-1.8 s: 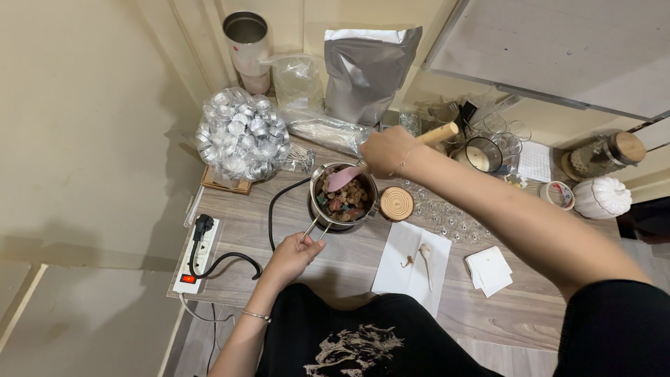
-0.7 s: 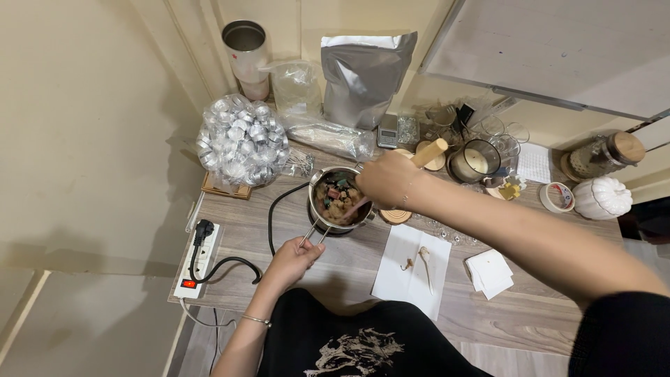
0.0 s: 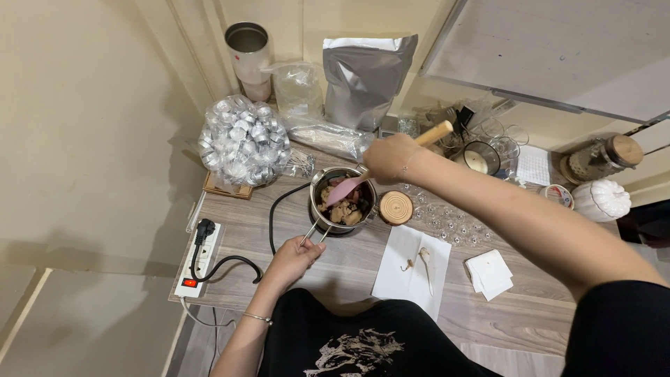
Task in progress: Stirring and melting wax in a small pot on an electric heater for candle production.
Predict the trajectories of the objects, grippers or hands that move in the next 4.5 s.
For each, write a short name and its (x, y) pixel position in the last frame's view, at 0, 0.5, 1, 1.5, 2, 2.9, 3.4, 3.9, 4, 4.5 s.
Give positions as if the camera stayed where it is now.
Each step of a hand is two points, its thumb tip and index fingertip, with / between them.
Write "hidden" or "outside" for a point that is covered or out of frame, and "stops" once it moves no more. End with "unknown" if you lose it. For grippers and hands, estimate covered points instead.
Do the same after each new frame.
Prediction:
pink silicone spatula with wooden handle: (383, 167) (405, 180) (400, 169) (380, 176) (398, 178) (380, 170) (405, 183) (394, 190) (407, 206) (403, 195)
right hand: (376, 176)/(380, 173) (387, 188)/(400, 185) (389, 182)/(378, 180) (371, 185)/(354, 185) (392, 182)/(396, 182) (371, 178)/(377, 175) (397, 190)/(398, 188) (390, 195)/(383, 192) (401, 210)/(392, 213) (388, 193)/(385, 191)

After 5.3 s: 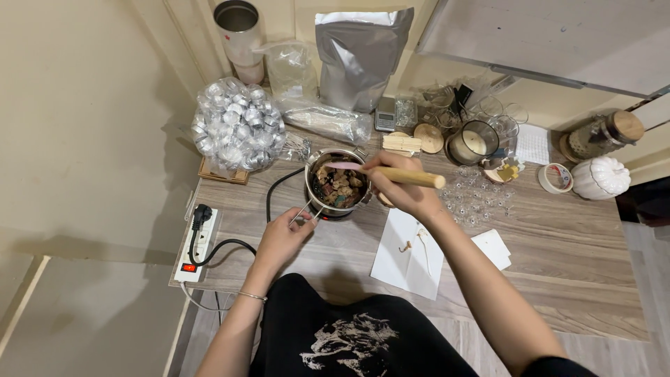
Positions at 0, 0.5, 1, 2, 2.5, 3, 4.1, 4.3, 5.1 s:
pink silicone spatula with wooden handle: (380, 173) (394, 175) (380, 170) (375, 182) (373, 172) (386, 160) (374, 157) (379, 157) (381, 154)
right hand: (372, 171)/(365, 172) (380, 173)/(378, 181) (373, 161)/(371, 168) (367, 179)/(365, 178) (366, 172)/(363, 171) (371, 166)/(370, 171) (364, 158)/(365, 165) (367, 161)/(365, 165) (370, 152)/(368, 161)

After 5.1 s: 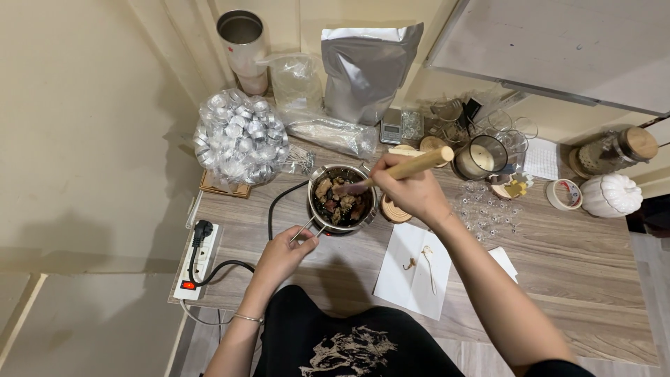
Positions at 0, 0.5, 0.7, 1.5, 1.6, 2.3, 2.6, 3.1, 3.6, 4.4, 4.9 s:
pink silicone spatula with wooden handle: (387, 175) (370, 178) (376, 176) (354, 164) (357, 156) (390, 173) (384, 186) (341, 172) (354, 156) (370, 181) (353, 155)
right hand: (376, 173)/(374, 181) (356, 182)/(355, 184) (364, 179)/(367, 180) (342, 166)/(343, 166) (342, 157)/(347, 160) (368, 173)/(377, 166) (353, 195)/(372, 198) (335, 184)/(332, 176) (341, 164)/(351, 144) (345, 193)/(360, 191) (341, 168)/(341, 161)

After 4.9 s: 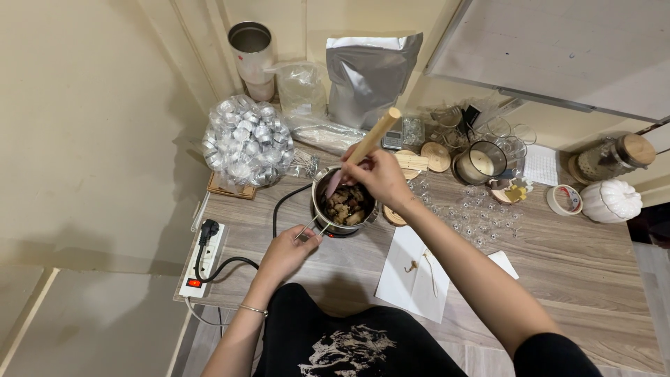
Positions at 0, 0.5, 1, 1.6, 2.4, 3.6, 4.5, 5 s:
pink silicone spatula with wooden handle: (358, 155) (388, 182) (360, 161) (397, 171) (384, 163) (394, 194) (385, 201) (378, 194)
right hand: (346, 167)/(347, 161) (364, 179)/(379, 184) (348, 170)/(351, 159) (379, 166)/(388, 172) (371, 171)/(374, 167) (374, 193)/(376, 193) (370, 202)/(374, 204) (362, 196)/(366, 194)

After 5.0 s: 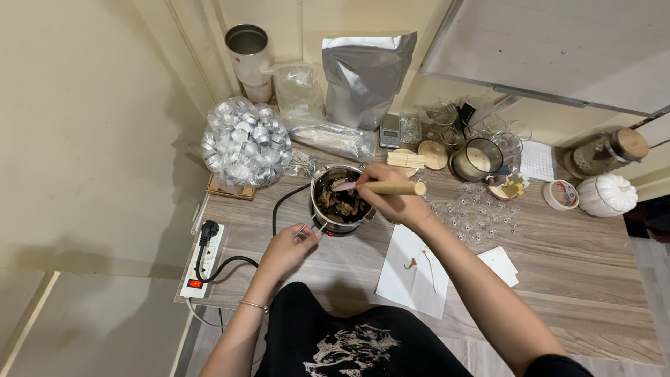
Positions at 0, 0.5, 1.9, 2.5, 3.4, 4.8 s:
pink silicone spatula with wooden handle: (375, 187) (376, 185) (390, 180) (377, 181) (370, 187) (384, 184)
right hand: (360, 190)/(363, 188) (361, 189)/(367, 189) (374, 183)/(376, 186) (361, 185)/(366, 187) (358, 196)/(358, 194) (366, 190)/(368, 192)

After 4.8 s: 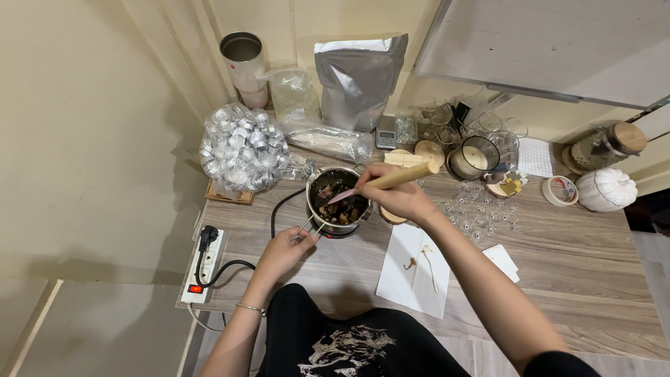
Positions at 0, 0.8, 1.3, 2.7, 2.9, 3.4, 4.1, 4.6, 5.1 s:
pink silicone spatula with wooden handle: (378, 184) (381, 180) (377, 166) (397, 158) (400, 156) (396, 158) (396, 174) (391, 199) (378, 191)
right hand: (360, 191)/(362, 193) (364, 184)/(367, 188) (362, 173)/(367, 182) (381, 162)/(381, 171) (385, 161)/(384, 170) (381, 164)/(380, 172) (378, 178)/(376, 182) (373, 203)/(372, 200) (363, 195)/(363, 192)

